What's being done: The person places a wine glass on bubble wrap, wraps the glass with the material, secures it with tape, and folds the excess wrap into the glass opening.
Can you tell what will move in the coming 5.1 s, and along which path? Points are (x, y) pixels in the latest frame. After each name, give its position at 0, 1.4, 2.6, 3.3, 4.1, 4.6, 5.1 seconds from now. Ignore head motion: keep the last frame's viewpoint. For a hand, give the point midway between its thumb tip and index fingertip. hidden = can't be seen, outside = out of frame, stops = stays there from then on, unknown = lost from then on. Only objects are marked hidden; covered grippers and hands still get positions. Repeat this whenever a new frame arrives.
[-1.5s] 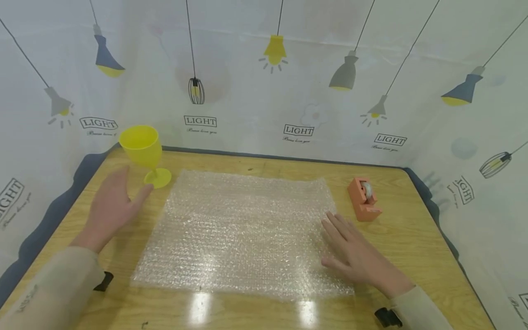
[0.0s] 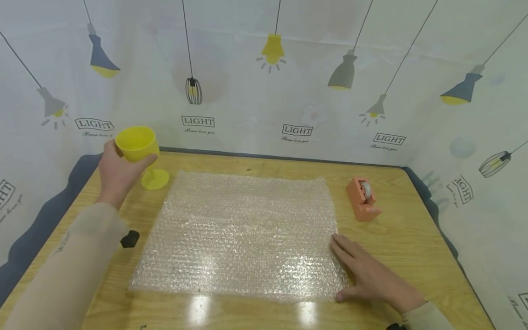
yellow plastic wine glass: (141, 154) (157, 165) (180, 183) (193, 188) (211, 200) (225, 208) (239, 211)
left hand: (145, 147) (162, 158) (187, 179) (199, 183) (216, 194) (229, 200) (244, 203)

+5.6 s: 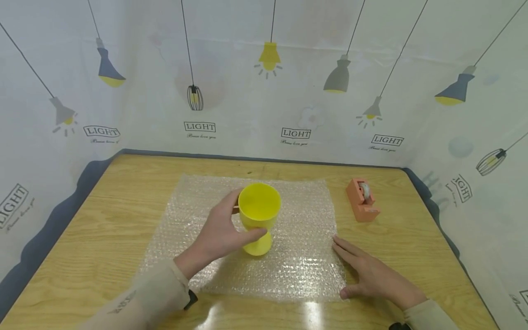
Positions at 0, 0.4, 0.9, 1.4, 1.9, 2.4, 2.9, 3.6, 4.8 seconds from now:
yellow plastic wine glass: (258, 216) (272, 223) (287, 229) (300, 235) (309, 238) (316, 241) (321, 244) stops
left hand: (261, 209) (274, 214) (290, 220) (303, 221) (309, 220) (312, 218) (318, 219) (315, 226) (312, 226)

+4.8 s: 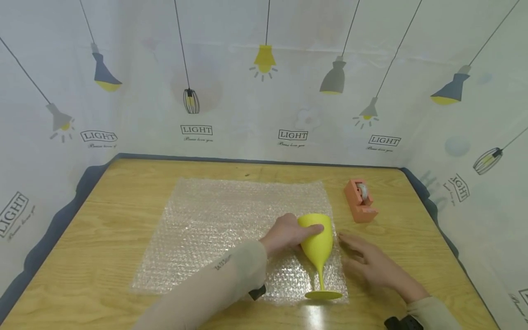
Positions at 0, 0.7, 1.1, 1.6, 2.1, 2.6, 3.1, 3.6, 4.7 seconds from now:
yellow plastic wine glass: (318, 248) (317, 248) (316, 249) (309, 247) (305, 247) (302, 246) (297, 246) (293, 246) (285, 246)
clear bubble wrap sheet: (245, 239) (245, 239) (244, 239) (242, 238) (241, 238) (239, 238) (237, 238) (235, 238) (232, 238)
left hand: (310, 228) (310, 228) (308, 228) (293, 224) (290, 220) (289, 222) (287, 222) (290, 226) (281, 226)
right hand: (337, 243) (332, 230) (325, 229) (316, 229) (309, 228) (304, 228) (296, 228) stops

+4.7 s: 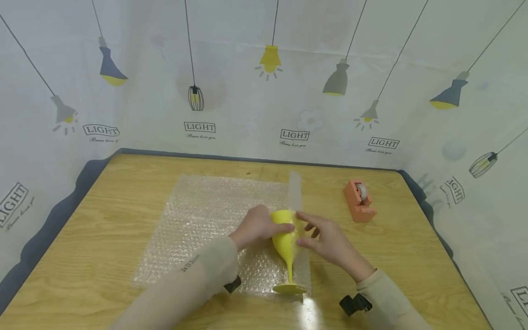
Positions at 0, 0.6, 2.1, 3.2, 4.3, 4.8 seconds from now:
yellow plastic wine glass: (286, 244) (284, 244) (274, 242) (267, 242) (259, 242) (258, 241)
left hand: (282, 224) (279, 226) (266, 229) (250, 229) (261, 228) (258, 227)
right hand: (295, 224) (292, 223) (277, 221) (261, 221) (260, 220) (276, 219)

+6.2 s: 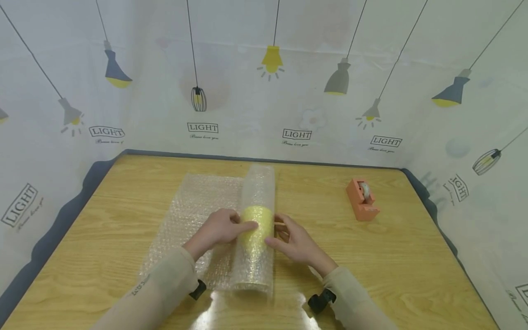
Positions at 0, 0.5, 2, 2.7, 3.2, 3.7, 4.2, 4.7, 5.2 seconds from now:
yellow plastic wine glass: (256, 239) (253, 239) (246, 240) (244, 240) (251, 241) (261, 242) (267, 243) stops
clear bubble wrap sheet: (231, 232) (229, 232) (227, 232) (225, 232) (233, 232) (245, 234) (251, 235) stops
left hand: (250, 221) (246, 223) (234, 225) (245, 223) (251, 224) (258, 228) (263, 230) (265, 226) (261, 225)
right hand: (269, 222) (265, 221) (254, 223) (252, 221) (260, 219) (271, 219) (278, 218) stops

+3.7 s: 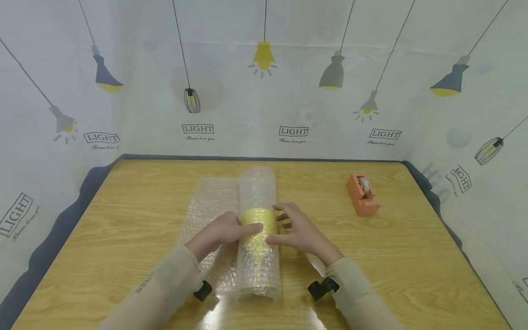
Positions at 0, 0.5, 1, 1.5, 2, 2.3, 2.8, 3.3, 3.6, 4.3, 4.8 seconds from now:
yellow plastic wine glass: (259, 242) (266, 243) (267, 242) (264, 242) (262, 242) (259, 242) (257, 242) (254, 242) (252, 242) (248, 242) (244, 241)
left hand: (255, 228) (261, 230) (263, 226) (259, 226) (251, 224) (248, 224) (252, 226) (252, 226) (248, 227) (241, 224) (234, 224)
right hand: (269, 219) (276, 218) (278, 217) (274, 218) (267, 218) (264, 218) (260, 219) (258, 217) (265, 214) (261, 220) (256, 222)

